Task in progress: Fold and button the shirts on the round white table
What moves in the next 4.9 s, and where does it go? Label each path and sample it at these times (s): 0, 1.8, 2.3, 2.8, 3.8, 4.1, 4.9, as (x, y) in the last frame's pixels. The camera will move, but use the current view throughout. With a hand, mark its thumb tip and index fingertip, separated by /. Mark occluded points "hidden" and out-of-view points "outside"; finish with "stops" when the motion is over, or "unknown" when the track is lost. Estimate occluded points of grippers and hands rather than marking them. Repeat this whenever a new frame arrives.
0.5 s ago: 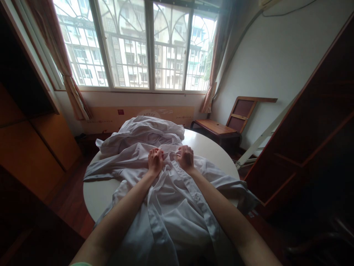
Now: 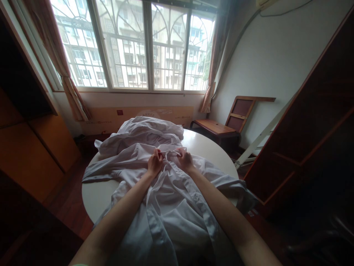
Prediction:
white long-sleeved button-up shirt: (171, 201) (172, 195) (173, 198) (172, 192) (169, 177) (170, 178) (170, 181)
left hand: (160, 154)/(160, 151) (155, 143)/(157, 142) (166, 156)/(163, 151) (147, 145)/(143, 142) (149, 132)/(150, 124) (161, 142)/(161, 139) (169, 149)/(172, 159)
right hand: (178, 155)/(176, 152) (187, 140)/(185, 138) (174, 152)/(177, 150) (187, 151)/(191, 152) (176, 138)/(183, 126) (171, 144)/(175, 139) (171, 139)/(169, 142)

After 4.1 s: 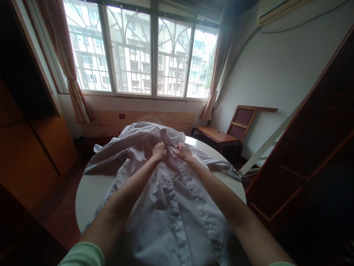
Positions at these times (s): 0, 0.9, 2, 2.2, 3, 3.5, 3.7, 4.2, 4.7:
left hand: (163, 149)/(163, 146) (171, 157)/(173, 168) (172, 181)/(162, 195) (162, 162)/(162, 161) (162, 156)/(163, 157) (164, 154)/(164, 154) stops
right hand: (173, 152)/(177, 148) (173, 147)/(170, 150) (168, 157)/(168, 162) (164, 162)/(165, 165) (165, 162)/(168, 158) (167, 154)/(167, 153) stops

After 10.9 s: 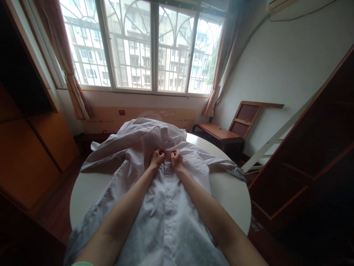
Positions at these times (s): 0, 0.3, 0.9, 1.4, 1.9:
left hand: (164, 154)/(166, 153) (164, 154)/(166, 153) (163, 155)/(164, 155) (163, 162)/(165, 158) (165, 165)/(167, 163)
right hand: (173, 154)/(172, 153) (172, 153)/(171, 153) (166, 154)/(165, 161) (167, 163)/(165, 163) (167, 164)/(168, 162)

